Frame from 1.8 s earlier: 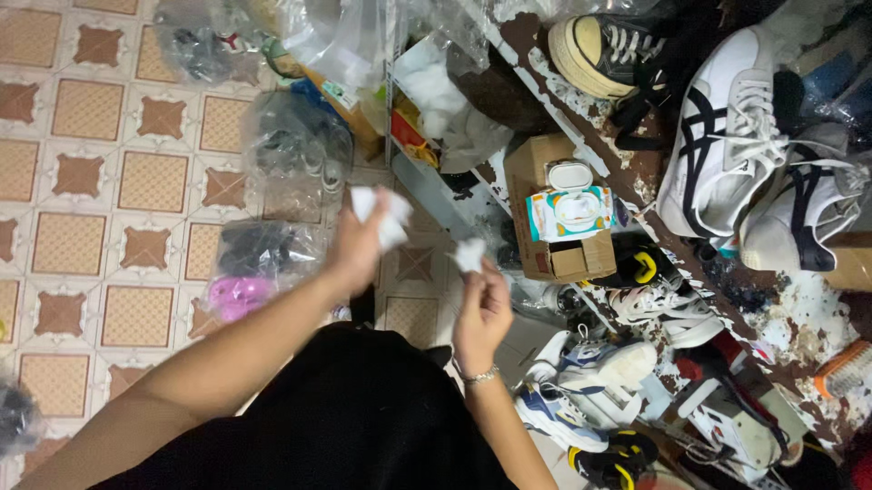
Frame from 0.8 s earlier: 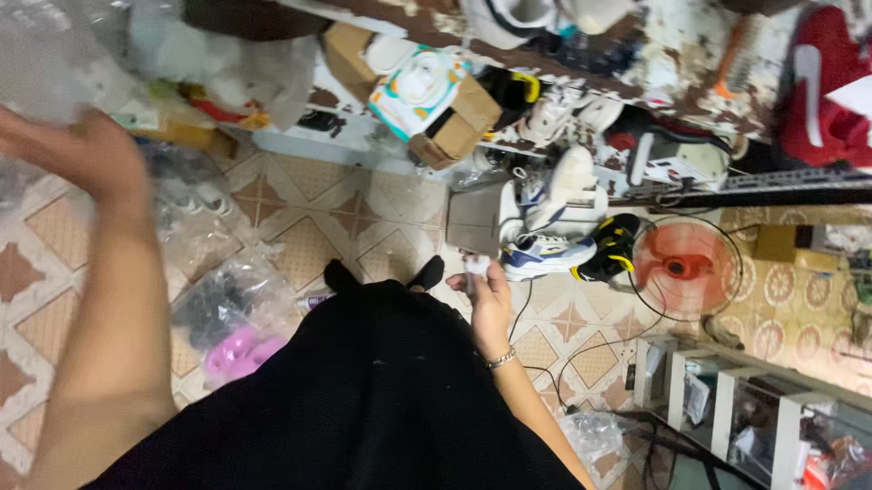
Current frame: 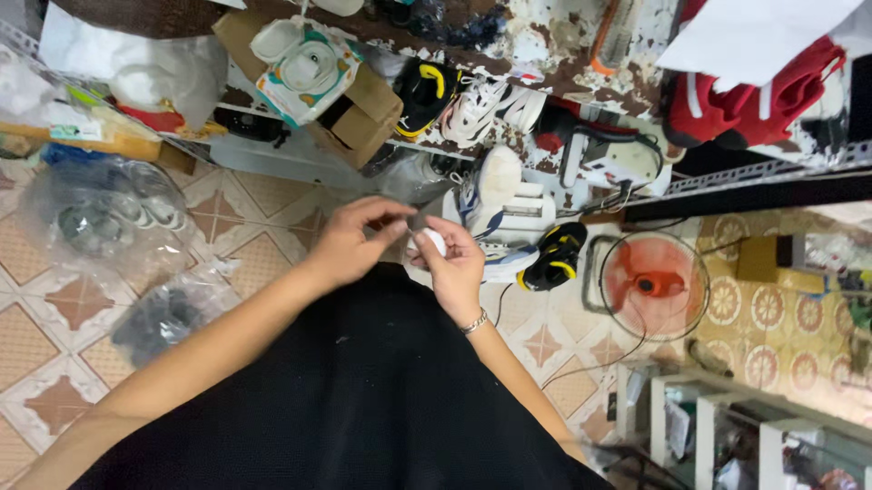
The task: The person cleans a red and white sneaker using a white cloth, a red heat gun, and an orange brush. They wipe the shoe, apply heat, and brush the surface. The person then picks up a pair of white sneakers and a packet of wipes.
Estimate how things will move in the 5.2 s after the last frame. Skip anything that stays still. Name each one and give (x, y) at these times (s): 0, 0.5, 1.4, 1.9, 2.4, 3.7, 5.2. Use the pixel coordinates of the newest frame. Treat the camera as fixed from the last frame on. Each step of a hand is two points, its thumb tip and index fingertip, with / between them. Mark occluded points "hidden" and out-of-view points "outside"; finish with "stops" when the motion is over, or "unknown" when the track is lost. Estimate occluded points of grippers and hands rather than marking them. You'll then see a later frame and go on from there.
small white cloth: (431, 242) (459, 229) (460, 232) (439, 259) (487, 300) (658, 286) (741, 284)
right hand: (421, 239)/(426, 223) (447, 222)/(449, 213) (449, 224)/(453, 215) (426, 254)/(426, 238) (480, 291)/(483, 276) (662, 285)/(657, 272) (741, 298)/(740, 272)

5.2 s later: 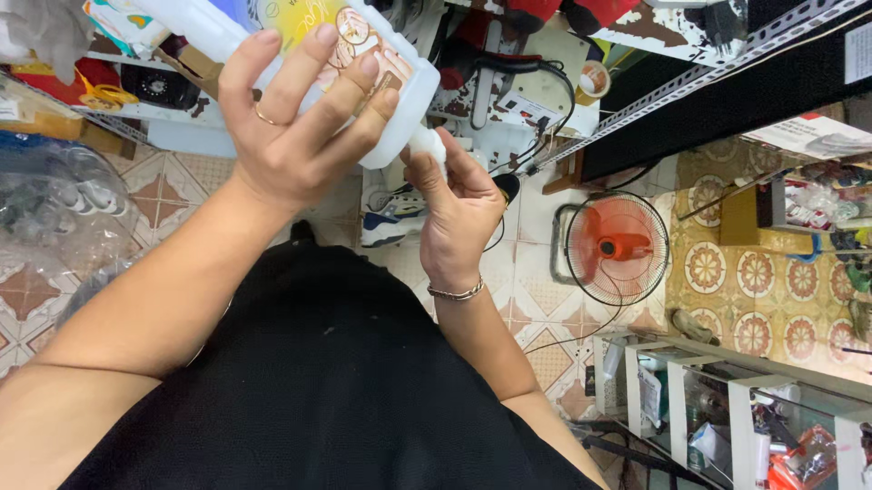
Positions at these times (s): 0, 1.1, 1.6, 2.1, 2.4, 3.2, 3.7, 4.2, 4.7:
red and white sneaker: (531, 12) (531, 12) outside outside (256, 34) (116, 271) (34, 344) (26, 339) (35, 338)
small white cloth: (428, 144) (394, 176) (427, 175) (457, 188) (445, 146) (133, 186) (89, 238) (76, 231) (52, 232)
large plastic bottle with blue and yellow label: (311, 57) hidden outside hidden hidden hidden hidden hidden hidden
right hand: (421, 160)/(434, 132) (389, 175)/(400, 166) (417, 169)/(428, 163) (448, 187)/(456, 173) (439, 152)/(445, 127) (124, 199)/(118, 184) (86, 239)/(90, 246) (80, 233)/(72, 244) (56, 236)/(47, 256)

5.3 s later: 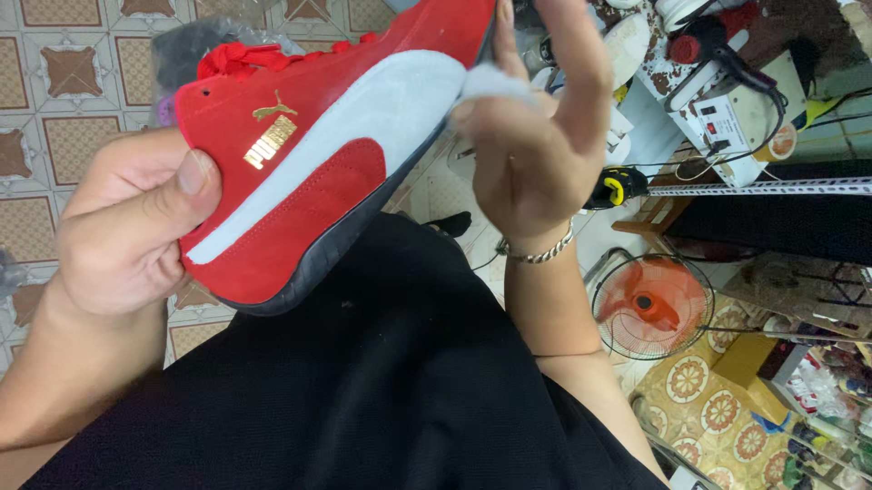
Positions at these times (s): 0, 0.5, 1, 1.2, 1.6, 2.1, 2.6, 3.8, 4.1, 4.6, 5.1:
red and white sneaker: (334, 147) (342, 150) (352, 144) (355, 142) (354, 147) (358, 144) (351, 149) (259, 100) (291, 113) (314, 126) (329, 135)
small white cloth: (493, 87) (495, 97) (496, 106) (507, 90) (491, 107) (497, 97) (472, 114) (454, 143) (461, 133) (442, 145) (448, 136)
left hand: (192, 165)/(269, 147) (204, 168)/(280, 157) (217, 157)/(294, 150) (223, 156)/(298, 157) (228, 158)/(301, 157) (238, 163)/(312, 145) (239, 159)/(316, 143) (207, 156)/(217, 93) (230, 161)/(238, 97) (256, 160)/(270, 97) (271, 164)/(285, 111)
right hand: (479, 90)/(465, 103) (485, 93)/(473, 104) (476, 106)/(463, 128) (481, 108)/(469, 119) (477, 112)/(470, 123) (474, 109)/(464, 121) (446, 130)/(448, 144) (486, 132)/(463, 129) (476, 142)/(465, 112) (426, 130)/(448, 126) (408, 133)/(415, 140)

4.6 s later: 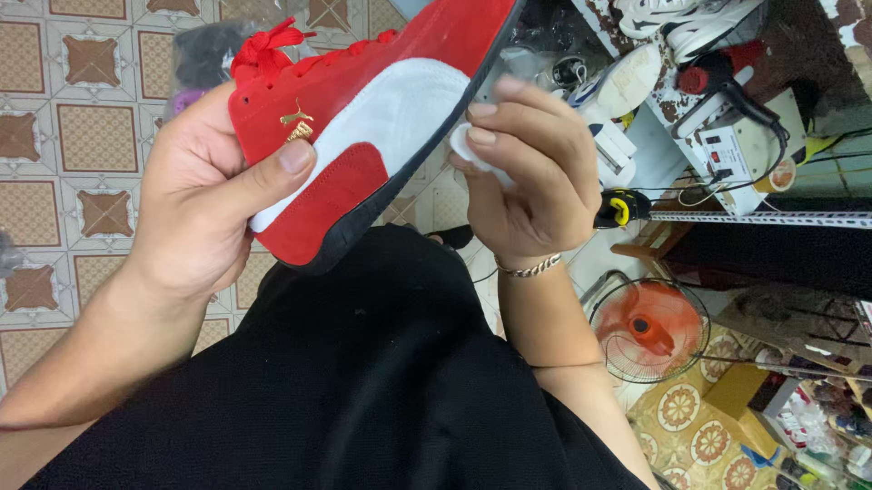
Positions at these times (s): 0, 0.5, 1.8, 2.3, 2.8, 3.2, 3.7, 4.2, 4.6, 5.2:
red and white sneaker: (361, 125) (374, 134) (362, 138) (363, 139) (362, 144) (362, 148) (355, 118) (344, 113) (333, 121) (332, 220)
small white cloth: (477, 150) (483, 142) (489, 141) (501, 122) (498, 126) (496, 123) (416, 162) (420, 168) (424, 150) (431, 148)
left hand: (307, 152)/(323, 96) (321, 156)/(336, 110) (313, 176)/(314, 98) (313, 173)/(314, 99) (312, 177)/(318, 101) (316, 177)/(325, 104) (329, 112)/(340, 52) (314, 95)/(324, 70) (356, 183)/(310, 152) (354, 177)/(377, 187)
right hand: (461, 136)/(485, 132) (444, 138)/(453, 143) (449, 139)/(457, 145) (448, 137)/(452, 146) (468, 127)/(458, 139) (470, 123)/(460, 136) (387, 172)/(395, 187) (424, 161)/(414, 167) (442, 136)/(425, 136) (415, 149)/(427, 134)

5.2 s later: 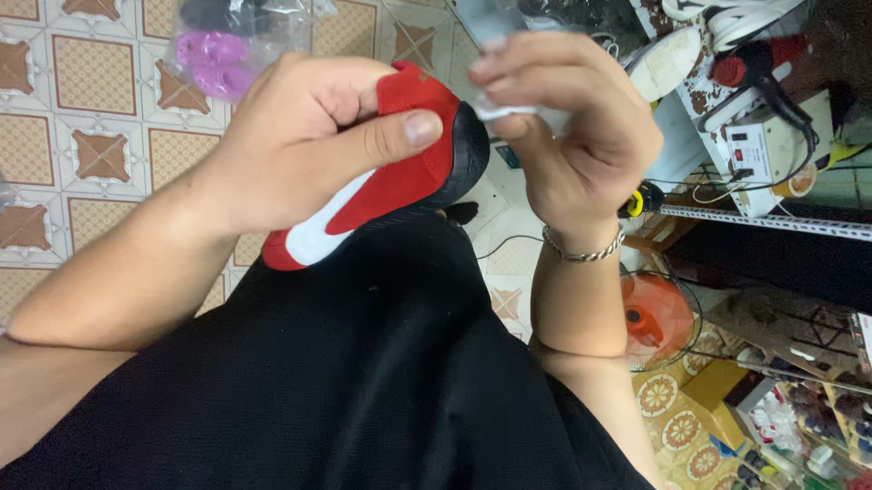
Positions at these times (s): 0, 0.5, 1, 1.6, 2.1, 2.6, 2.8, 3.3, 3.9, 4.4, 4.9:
red and white sneaker: (388, 170) (395, 145) (388, 157) (387, 164) (393, 173) stops
small white cloth: (507, 109) (460, 105) (440, 153) (444, 173) (452, 181) (453, 188) (455, 179) (451, 187) (451, 187) (448, 198) (437, 227)
left hand: (426, 126)/(438, 143) (379, 18)/(412, 26) (408, 154)/(417, 83) (399, 168)/(393, 104) (400, 178)/(405, 118) (405, 186)/(423, 121) (406, 191)/(425, 116) (403, 193)/(414, 126) (405, 193)/(416, 107) (402, 192)/(420, 122) (399, 194)/(419, 117)
right hand: (490, 107)/(505, 93) (433, 128)/(445, 113) (426, 168)/(431, 159) (435, 179)/(431, 178) (438, 186)/(431, 185) (439, 194)/(431, 198) (436, 192)/(434, 193) (437, 196)/(431, 199) (439, 193)/(431, 199) (434, 201)/(428, 211) (418, 238)/(420, 242)

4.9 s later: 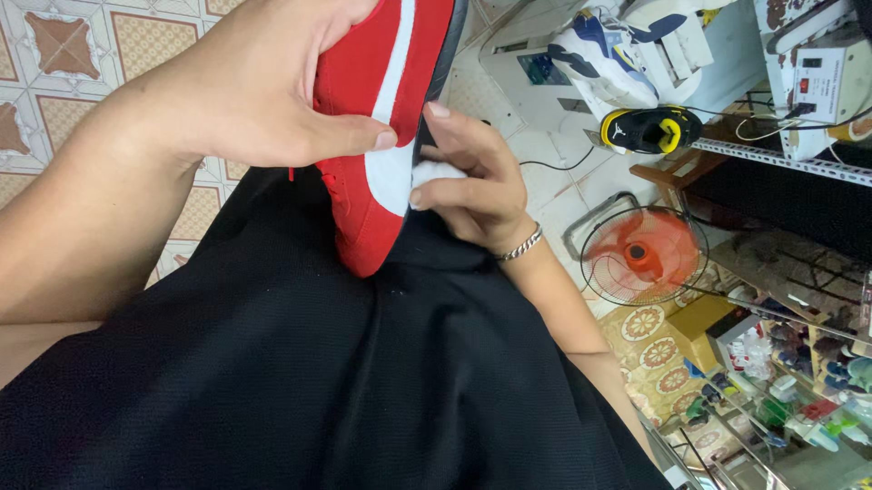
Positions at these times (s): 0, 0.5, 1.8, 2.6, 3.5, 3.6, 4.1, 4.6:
red and white sneaker: (377, 120) (397, 126) (384, 135) (392, 134) (402, 134) stops
small white cloth: (436, 177) (481, 173) (445, 173) (445, 177) (442, 165) (440, 167) (450, 250) (473, 178)
left hand: (390, 147)/(417, 37) (396, 185)/(416, 30) (380, 175)/(381, 103) (387, 177)/(400, 65) (389, 198)/(434, 31) (387, 196)/(434, 35) (382, 195)/(421, 26) (392, 194)/(438, 44)
right hand: (413, 189)/(415, 195) (466, 165)/(473, 157) (423, 186)/(425, 190) (426, 191)/(436, 189) (438, 166)/(451, 163) (435, 170)/(445, 169) (453, 233)/(455, 231) (458, 183)/(476, 173)

